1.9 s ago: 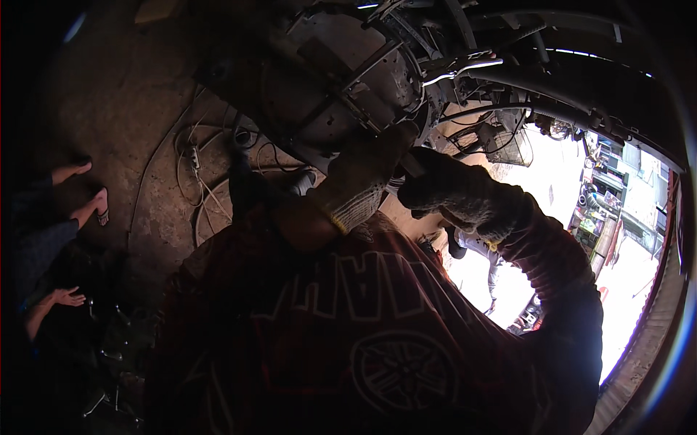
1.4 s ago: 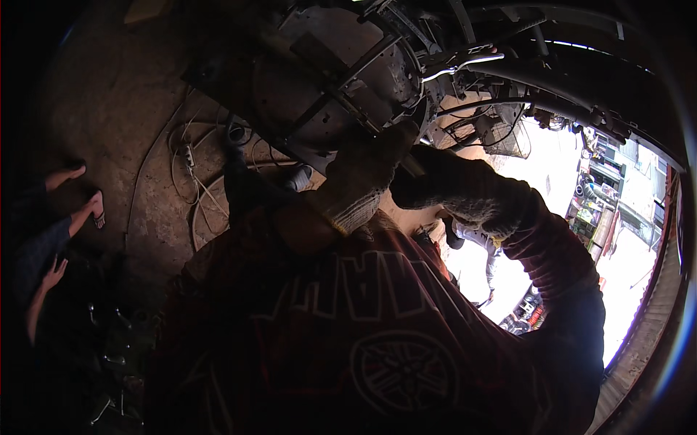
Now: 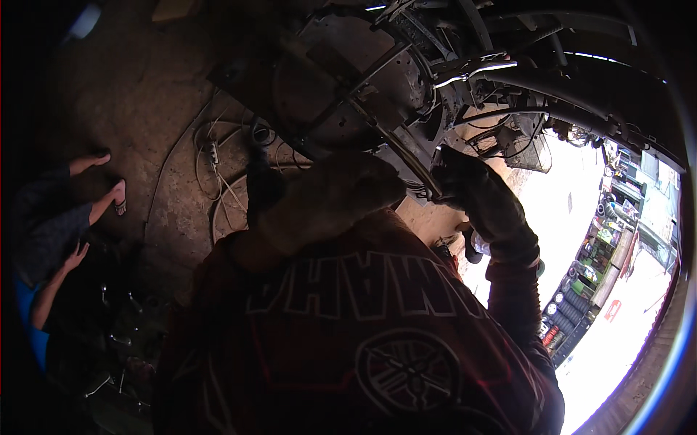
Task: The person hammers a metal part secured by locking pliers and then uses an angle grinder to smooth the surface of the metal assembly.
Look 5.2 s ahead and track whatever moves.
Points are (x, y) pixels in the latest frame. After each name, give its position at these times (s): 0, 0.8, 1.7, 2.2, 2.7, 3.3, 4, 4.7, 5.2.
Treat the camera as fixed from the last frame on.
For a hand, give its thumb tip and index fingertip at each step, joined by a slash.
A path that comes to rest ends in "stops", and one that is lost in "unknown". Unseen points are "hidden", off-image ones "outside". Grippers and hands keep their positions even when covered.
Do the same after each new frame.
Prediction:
left hand: (388, 199)/(403, 172) (299, 123)/(307, 113) (295, 104)/(304, 90) (291, 109)/(297, 98) (279, 99)/(276, 86) (286, 100)/(280, 88) (269, 108)/(256, 89) (232, 99)/(227, 77) (261, 99)/(270, 91)
right hand: (480, 169)/(446, 151) (414, 220)/(409, 220) (353, 261)/(351, 267) (331, 254)/(323, 254) (325, 272)/(321, 278) (331, 265)/(327, 270) (328, 257)/(322, 260) (335, 246)/(333, 251) (411, 176)/(427, 173)

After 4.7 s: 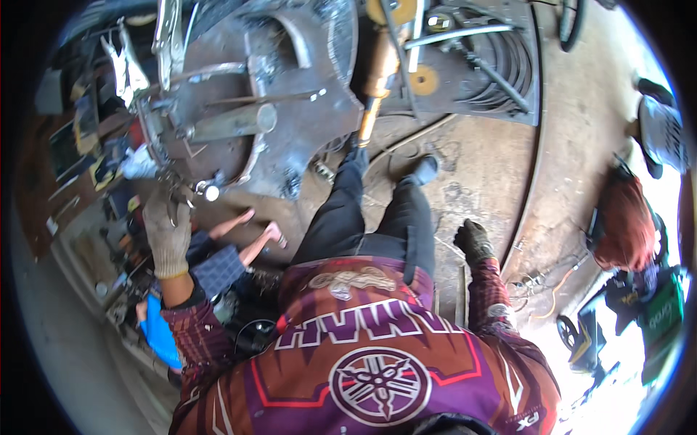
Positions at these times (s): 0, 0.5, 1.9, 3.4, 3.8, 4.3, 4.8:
silver ball-peen hammer: (490, 74) (490, 74) (211, 224) (201, 231) (197, 230) (195, 256) (182, 232)
left hand: (183, 195)/(175, 184) (189, 184)/(188, 175) (181, 111)/(171, 67) (173, 125)/(169, 93) (175, 125)/(171, 88) (183, 127)/(179, 86) (187, 133)/(180, 91)
right hand: (465, 219)/(464, 225) (490, 94)/(510, 76) (280, 224)/(282, 193) (268, 234)/(278, 215) (264, 239)/(278, 228) (259, 251)/(266, 234) (253, 239)/(271, 220)

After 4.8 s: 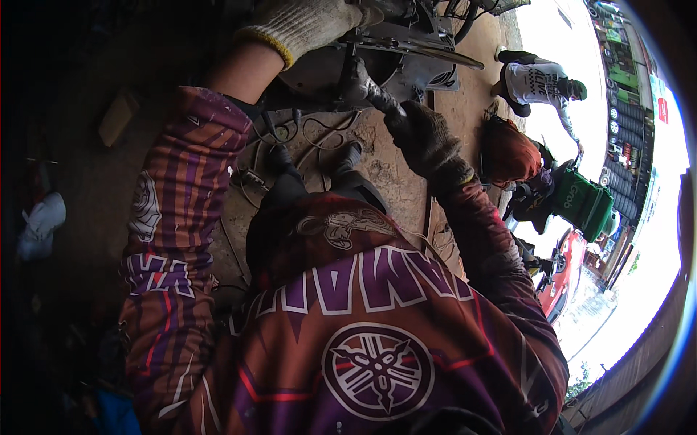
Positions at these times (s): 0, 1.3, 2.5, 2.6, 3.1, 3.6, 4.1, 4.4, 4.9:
silver ball-peen hammer: (372, 94) (359, 134) (427, 50) (425, 50) (430, 56) (430, 56) (416, 48) (417, 54) (499, 80)
left hand: (376, 16)/outside (374, 17)/outside (301, 85)/(285, 79) (299, 88)/(285, 81) (308, 77)/(288, 83) (319, 78)/(303, 78) (307, 89)/(309, 74) (318, 86)/(314, 77) (339, 86)/(328, 75)
right hand: (381, 138)/(386, 123) (383, 142)/(389, 127) (417, 70)/(421, 65) (417, 70)/(420, 66) (433, 68)/(441, 58) (433, 94)/(440, 84) (414, 61)/(424, 63) (421, 69)/(431, 71) (490, 103)/(484, 104)

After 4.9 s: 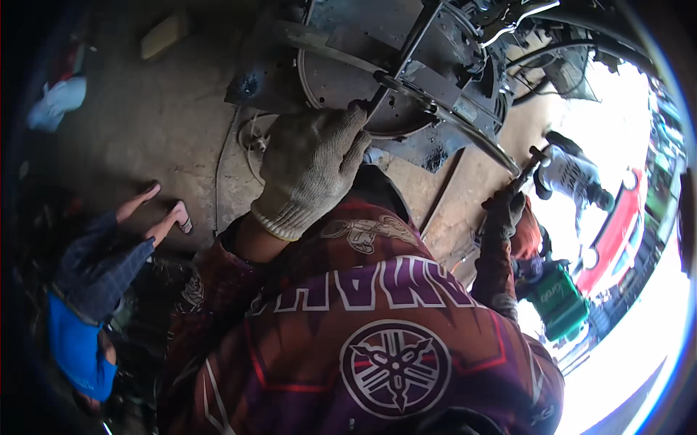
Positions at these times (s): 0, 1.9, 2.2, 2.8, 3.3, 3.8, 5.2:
silver ball-peen hammer: (529, 170) (339, 133) (328, 129) (338, 129) (315, 117) (326, 124) (301, 141)
left hand: (364, 133)/(358, 118) (418, 30)/(446, 20) (417, 36)/(441, 23) stops
right hand: (510, 187)/(504, 184) (324, 183)/(349, 161) (322, 180)/(346, 159) (309, 182)/(329, 161) (313, 176)/(333, 153) (313, 177)/(332, 156) (306, 182)/(321, 170)

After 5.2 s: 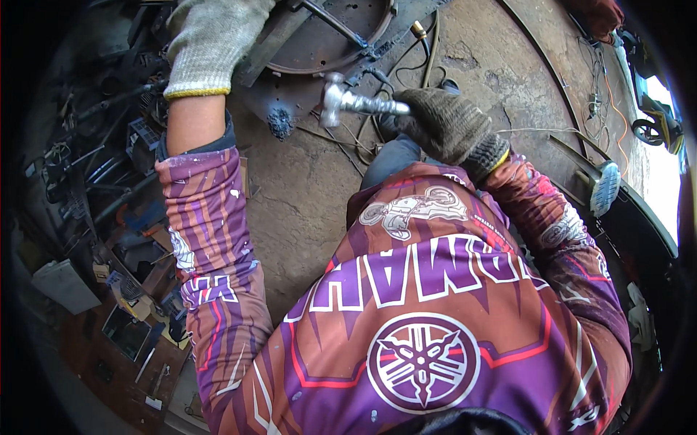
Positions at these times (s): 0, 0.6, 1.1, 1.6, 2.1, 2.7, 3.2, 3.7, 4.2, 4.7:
silver ball-peen hammer: (357, 102) (368, 88) (366, 77) (360, 80) (369, 78) (374, 72) (351, 97) (338, 78) (337, 64) (330, 93)
right hand: (400, 122)/(401, 102) (405, 114)/(406, 93) (402, 110)/(405, 90) (400, 109)/(401, 83) (408, 108)/(409, 88) (412, 101)/(414, 79) (395, 117)/(399, 100) (385, 101)/(403, 83) (386, 95)/(401, 81) (376, 115)/(395, 94)

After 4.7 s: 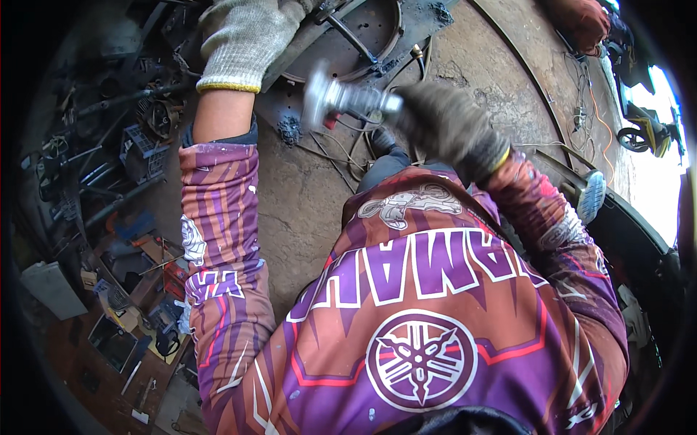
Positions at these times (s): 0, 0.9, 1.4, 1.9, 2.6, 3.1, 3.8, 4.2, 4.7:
silver ball-peen hammer: (344, 98) (441, 111) (458, 109) (462, 113) (469, 115) (465, 114) (474, 109) (482, 100) (503, 58)
left hand: outside (382, 64)/(346, 40) (353, 42)/(353, 43) (351, 43)/(351, 50) (367, 48)/(355, 42) (371, 49)/(360, 51) (367, 38)/(358, 51) (358, 26)/(360, 34) (328, 65)/(328, 64)
right hand: (386, 120)/(402, 104) (462, 142)/(464, 133) (477, 139)/(478, 138) (481, 139)/(483, 141) (483, 138)/(484, 142) (480, 138)/(483, 144) (486, 134)/(488, 137) (490, 128)/(493, 131) (513, 83)/(512, 92)

